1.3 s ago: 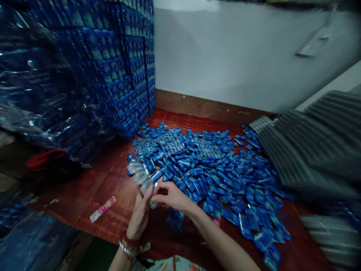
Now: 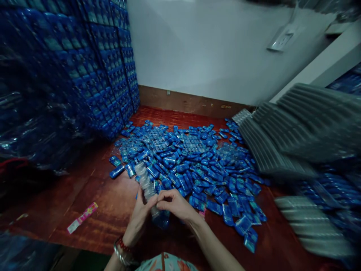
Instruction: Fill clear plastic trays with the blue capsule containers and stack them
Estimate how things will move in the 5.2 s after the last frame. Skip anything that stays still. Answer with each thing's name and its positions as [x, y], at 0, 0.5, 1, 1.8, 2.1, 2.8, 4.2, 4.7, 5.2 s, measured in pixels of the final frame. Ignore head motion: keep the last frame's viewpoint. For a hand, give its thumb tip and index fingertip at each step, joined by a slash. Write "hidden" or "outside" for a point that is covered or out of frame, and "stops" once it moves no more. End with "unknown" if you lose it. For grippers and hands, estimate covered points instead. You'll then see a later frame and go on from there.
clear plastic tray stack: [147, 187] [137, 184] [134, 181] [109, 191] [105, 192] [140, 189] hidden [155, 189] [146, 185]
clear plastic tray: hidden [184, 130] [176, 129] stops
clear plastic tray: hidden hidden hidden [128, 130] [121, 146] [126, 142] stops
clear plastic tray: hidden hidden hidden hidden hidden hidden [232, 167] [228, 158] [228, 158]
left hand: [157, 194]/[147, 179] [144, 189]/[145, 178] [142, 187]/[142, 176] [113, 195]/[117, 185] [109, 194]/[114, 183] [148, 196]/[144, 182] unknown
right hand: [155, 205]/[157, 208] [180, 143]/[180, 148] [141, 203]/[144, 205] [138, 128]/[136, 128] [121, 142]/[124, 143] [144, 210]/[147, 213] [218, 178]/[218, 179] [163, 209]/[163, 213] [213, 172]/[213, 173]

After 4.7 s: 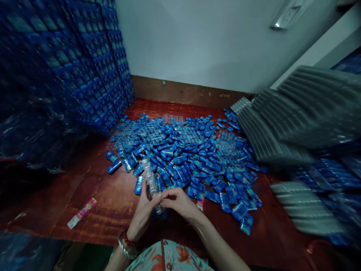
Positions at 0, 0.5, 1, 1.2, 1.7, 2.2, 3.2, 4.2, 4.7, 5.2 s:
clear plastic tray stack: [152, 183] [143, 179] [145, 179] [146, 181] [148, 183] [154, 185] hidden hidden hidden hidden
clear plastic tray: hidden hidden hidden hidden hidden hidden [160, 172] [154, 222] [168, 213] [168, 213]
clear plastic tray: hidden hidden hidden hidden hidden hidden [246, 169] [254, 184] stops
left hand: [160, 190]/[148, 177] [144, 184]/[150, 175] [152, 188]/[142, 174] [152, 191]/[144, 176] [154, 195]/[149, 176] [159, 204]/[158, 190] [151, 189]/[143, 180] [149, 212]/[151, 204] [155, 191]/[156, 188] [150, 188]/[153, 178]
right hand: [160, 201]/[161, 205] [210, 163]/[210, 164] [148, 205]/[152, 205] [151, 207]/[154, 205] [152, 209]/[152, 209] [158, 216]/[158, 215] [252, 178]/[254, 179] [149, 188]/[144, 175] [187, 189]/[183, 186] [176, 189]/[170, 178]

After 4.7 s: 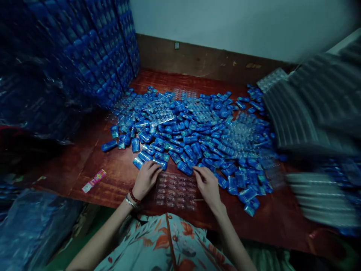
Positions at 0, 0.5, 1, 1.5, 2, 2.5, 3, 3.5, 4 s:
blue capsule container: [160, 163] [160, 163] [162, 164] [158, 166] [164, 173] [176, 167] [172, 161] [169, 177] [169, 168]
blue capsule container: hidden hidden [190, 164] [188, 179] [185, 178] [182, 178] [181, 180] [179, 179] [179, 168]
left hand: [162, 169]/[163, 166] [157, 165]/[160, 156] [155, 166]/[167, 160] [162, 166]/[160, 164] [163, 175]/[163, 166] [176, 169]/[174, 163] [174, 163]/[177, 158] [164, 179]/[170, 177] [167, 174]/[174, 167]
right hand: [196, 170]/[191, 166] [183, 168]/[178, 158] [188, 167]/[189, 164] [193, 182]/[188, 175] [190, 179]/[185, 172] [188, 182]/[182, 176] [190, 183]/[181, 175] [190, 185]/[178, 176] [180, 174]/[174, 168]

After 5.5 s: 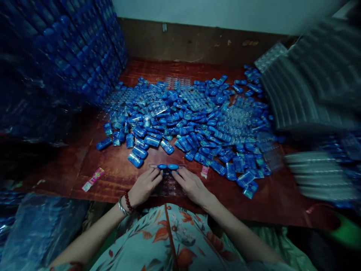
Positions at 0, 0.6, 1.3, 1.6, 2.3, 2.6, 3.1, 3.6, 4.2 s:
clear plastic tray: [168, 183] [168, 183] [168, 183] [168, 183] [168, 183] [165, 185] [161, 176] stops
blue capsule container: hidden [132, 159] [139, 181] [158, 178] [161, 178] [157, 174] stops
blue capsule container: hidden hidden [186, 157] [173, 177] [170, 179] [167, 176] stops
blue capsule container: hidden hidden hidden hidden hidden hidden [182, 139] [148, 183] [160, 178]
blue capsule container: hidden hidden hidden hidden hidden hidden [199, 154] [174, 184] [173, 180]
left hand: [159, 179]/[166, 173] [146, 170]/[149, 159] [137, 184]/[140, 177] [157, 183]/[163, 177] [160, 184]/[167, 178] [164, 167]/[166, 162] [182, 143]/[184, 138] [143, 186]/[143, 180] [161, 187]/[165, 185]
right hand: [180, 178]/[170, 173] [186, 163]/[174, 156] [191, 157]/[190, 149] [186, 180]/[180, 169] [176, 182]/[170, 175] [190, 148]/[190, 140] [198, 156]/[199, 149] [181, 192]/[172, 185] [173, 184]/[169, 182]

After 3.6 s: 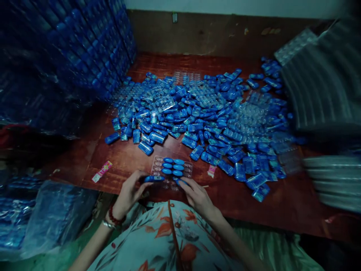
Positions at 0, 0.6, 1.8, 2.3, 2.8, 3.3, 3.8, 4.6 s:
clear plastic tray: [171, 175] [171, 175] [171, 175] [171, 175] [171, 175] [169, 163] stops
blue capsule container: [153, 178] [166, 174] [160, 166] stops
blue capsule container: [180, 181] [179, 177] [171, 168] stops
blue capsule container: hidden hidden [125, 165] [157, 177] [163, 174] [160, 168] stops
blue capsule container: hidden hidden [196, 169] [172, 177] [174, 172] [172, 169] stops
blue capsule container: hidden hidden hidden hidden [147, 140] [147, 140] [144, 146] [156, 182]
blue capsule container: hidden hidden hidden hidden hidden hidden [198, 153] [184, 179]
left hand: [149, 181]/[148, 175] [166, 183]/[170, 181] [131, 169]/[133, 161] [156, 179]/[164, 173] [160, 181]/[165, 178] [154, 162]/[159, 156] [148, 150]/[146, 141] [148, 178]/[151, 172]
right hand: [186, 189]/[177, 182] [179, 181]/[174, 178] [202, 173]/[200, 163] [181, 181]/[173, 176] [179, 176]/[173, 172] [194, 155]/[189, 149] [203, 156]/[202, 151] [189, 177]/[188, 170]

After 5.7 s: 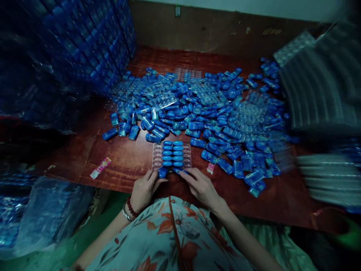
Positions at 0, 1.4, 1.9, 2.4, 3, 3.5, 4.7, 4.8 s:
blue capsule container: [153, 139] [153, 139] [148, 136] [142, 147] [152, 143] [157, 141] stops
blue capsule container: [198, 143] [198, 143] [196, 140] [197, 143] [190, 144] [190, 144] [187, 147] [187, 147]
left hand: [164, 180]/[159, 174] [162, 157]/[158, 155] [153, 137]/[148, 131] [142, 150]/[141, 145] [149, 144]/[151, 141] [152, 144]/[163, 138] [160, 129]/[163, 122] [158, 129]/[161, 123]
right hand: [190, 179]/[177, 173] [186, 169]/[182, 160] [196, 145]/[190, 136] [200, 142]/[199, 135] [196, 149]/[186, 141] [195, 148]/[183, 142] [193, 128]/[189, 120] [194, 130]/[191, 123]

